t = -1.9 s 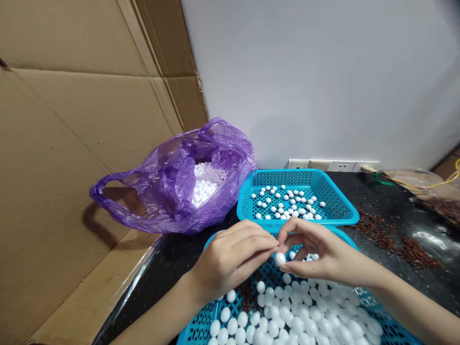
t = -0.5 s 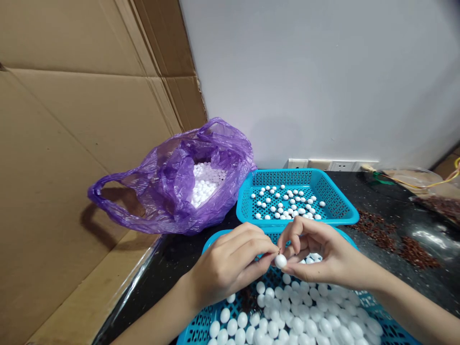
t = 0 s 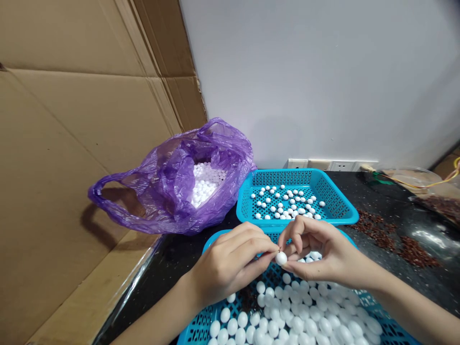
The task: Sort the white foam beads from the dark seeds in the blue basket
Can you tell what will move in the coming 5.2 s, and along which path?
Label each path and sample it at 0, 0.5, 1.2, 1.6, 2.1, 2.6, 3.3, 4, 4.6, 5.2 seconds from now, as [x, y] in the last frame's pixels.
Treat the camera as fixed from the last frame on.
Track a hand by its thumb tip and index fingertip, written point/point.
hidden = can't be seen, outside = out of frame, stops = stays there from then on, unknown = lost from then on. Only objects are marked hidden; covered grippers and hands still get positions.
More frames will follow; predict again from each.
white foam bead: [281, 258] [281, 257] [279, 258] [279, 258] [278, 258] [277, 260] [282, 248] [280, 239] [282, 239] [281, 244]
left hand: [272, 258]/[282, 257] [279, 267]/[272, 251] [278, 261]/[279, 255] [275, 262]/[278, 255] [275, 260]/[278, 257] [271, 261]/[276, 260] [275, 258]/[278, 249] [272, 247]/[275, 243] [273, 253]/[275, 254] [272, 250]/[274, 250]
right hand: [289, 275]/[303, 254] [290, 269]/[304, 249] [287, 270]/[304, 253] [286, 269]/[301, 252] [285, 271]/[296, 246] [284, 270]/[293, 245] [288, 255]/[299, 237] [288, 244]/[280, 236] [286, 248]/[282, 240] [287, 251]/[282, 242]

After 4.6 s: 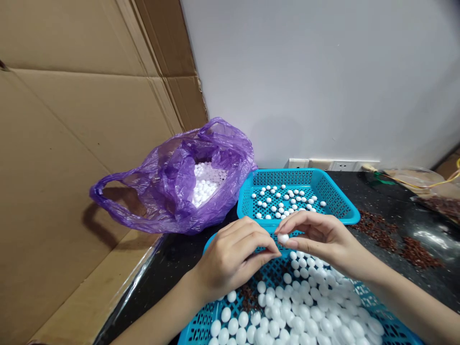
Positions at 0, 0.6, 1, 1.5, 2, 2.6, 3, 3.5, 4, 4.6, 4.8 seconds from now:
white foam bead: [283, 239] [282, 244] [282, 243] [283, 239] [298, 200] hidden hidden hidden hidden hidden hidden
left hand: [274, 253]/[276, 253] [273, 249]/[275, 250] [274, 251]/[275, 248] [274, 250]/[273, 255] [275, 251]/[273, 254] [259, 282]/[267, 276] [261, 286]/[266, 284] [260, 283]/[267, 277] [263, 281]/[264, 286] [278, 261]/[280, 262] [277, 271]/[284, 267]
right hand: [288, 247]/[283, 240] [289, 251]/[284, 242] [289, 251]/[284, 242] [289, 250]/[284, 241] [298, 206]/[295, 197] [290, 283]/[278, 284] [297, 308]/[281, 288] [297, 306]/[283, 294] [298, 310]/[286, 300] [294, 248]/[300, 242] [291, 249]/[288, 242]

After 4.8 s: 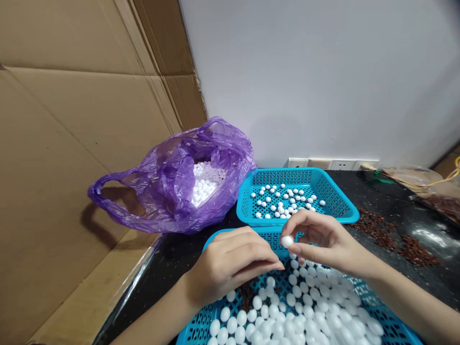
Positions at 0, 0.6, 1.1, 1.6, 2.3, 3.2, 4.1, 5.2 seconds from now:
white foam bead: [287, 241] [284, 238] [282, 244] [282, 246] [281, 252] [283, 249] [283, 254] [285, 234]
left hand: [276, 270]/[283, 266] [273, 263]/[285, 265] [274, 259]/[279, 257] [276, 260]/[278, 258] [274, 263]/[274, 262] [275, 264]/[275, 259] [274, 259]/[278, 257] [273, 253]/[274, 252]
right hand: [290, 248]/[287, 241] [289, 243]/[284, 237] [288, 249]/[282, 243] [288, 255]/[285, 248] [289, 262]/[287, 253] [289, 261]/[287, 249] [289, 262]/[284, 254] [289, 241]/[286, 234]

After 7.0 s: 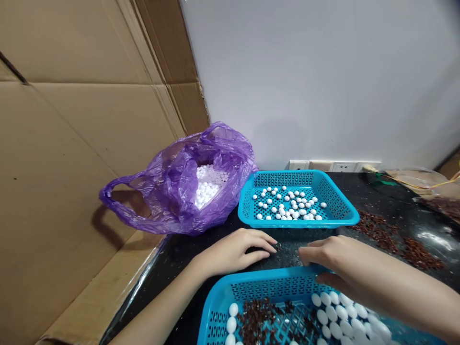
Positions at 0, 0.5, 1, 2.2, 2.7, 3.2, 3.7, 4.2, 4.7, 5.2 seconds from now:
white foam bead: hidden hidden hidden [285, 276] [284, 277] [282, 248] [281, 237] [280, 240] [279, 245] [279, 250]
large blue plastic basket: [313, 321] [315, 319] [316, 308] [297, 287] stops
left hand: [269, 257]/[281, 256] [265, 250]/[276, 255] [242, 209]/[248, 208] [266, 240]/[265, 237] [271, 244]/[268, 242] [266, 246]/[268, 243] [269, 249]/[272, 247] [273, 259]/[269, 246] [272, 259]/[257, 252] [272, 260]/[254, 254]
right hand: [333, 271]/[318, 280] [332, 270]/[317, 277] [320, 253]/[316, 257] [303, 287]/[305, 303] [292, 275]/[290, 285] [285, 255]/[280, 254] [285, 243]/[282, 237] [284, 244]/[278, 240] [283, 248]/[276, 246] [284, 254]/[280, 253]

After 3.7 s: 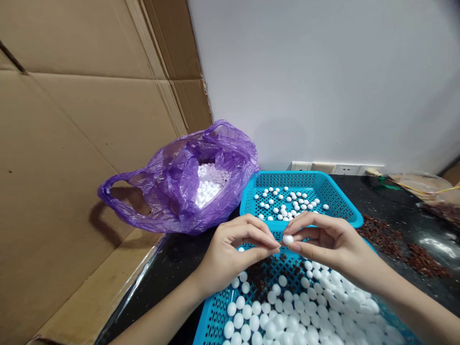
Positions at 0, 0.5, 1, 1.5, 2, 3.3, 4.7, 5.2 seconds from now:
white foam bead: [287, 240] [286, 243] [285, 249] [285, 254] [285, 257] hidden hidden hidden
white foam bead: hidden hidden hidden hidden hidden [283, 277] [286, 274] [285, 228]
left hand: [274, 252]/[277, 250] [278, 262]/[275, 249] [277, 262]/[262, 256] [278, 264]/[259, 257] [278, 262]/[251, 255] [277, 262]/[276, 261] [265, 271]/[264, 276] [280, 253]/[277, 255]
right hand: [292, 247]/[288, 239] [291, 248]/[284, 243] [290, 252]/[282, 249] [291, 258]/[286, 257] [291, 265]/[288, 261] [289, 242]/[287, 243] [291, 276]/[284, 279] [289, 227]/[284, 228]

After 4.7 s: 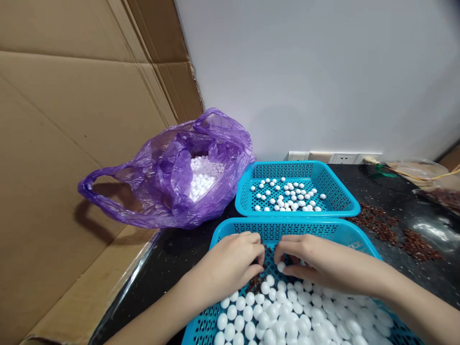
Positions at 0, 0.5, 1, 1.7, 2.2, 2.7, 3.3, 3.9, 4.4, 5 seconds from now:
white foam bead: [281, 266] [280, 220] [278, 234] [278, 238] [278, 245] [279, 245] hidden hidden hidden hidden
left hand: [260, 264]/[260, 269] [275, 247]/[272, 248] [275, 250]/[273, 250] [273, 251]/[272, 251] [271, 255]/[266, 253] [272, 257]/[269, 257] [279, 266]/[272, 267] [259, 258]/[261, 262] [256, 257]/[259, 265] [256, 258]/[260, 266]
right hand: [287, 268]/[279, 271] [284, 220]/[278, 220] [283, 232]/[279, 236] [283, 241]/[281, 241] [283, 249]/[282, 249] [283, 249]/[283, 248] [307, 187]/[298, 181] [296, 288]/[282, 286] [300, 294]/[291, 289] [308, 290]/[291, 288]

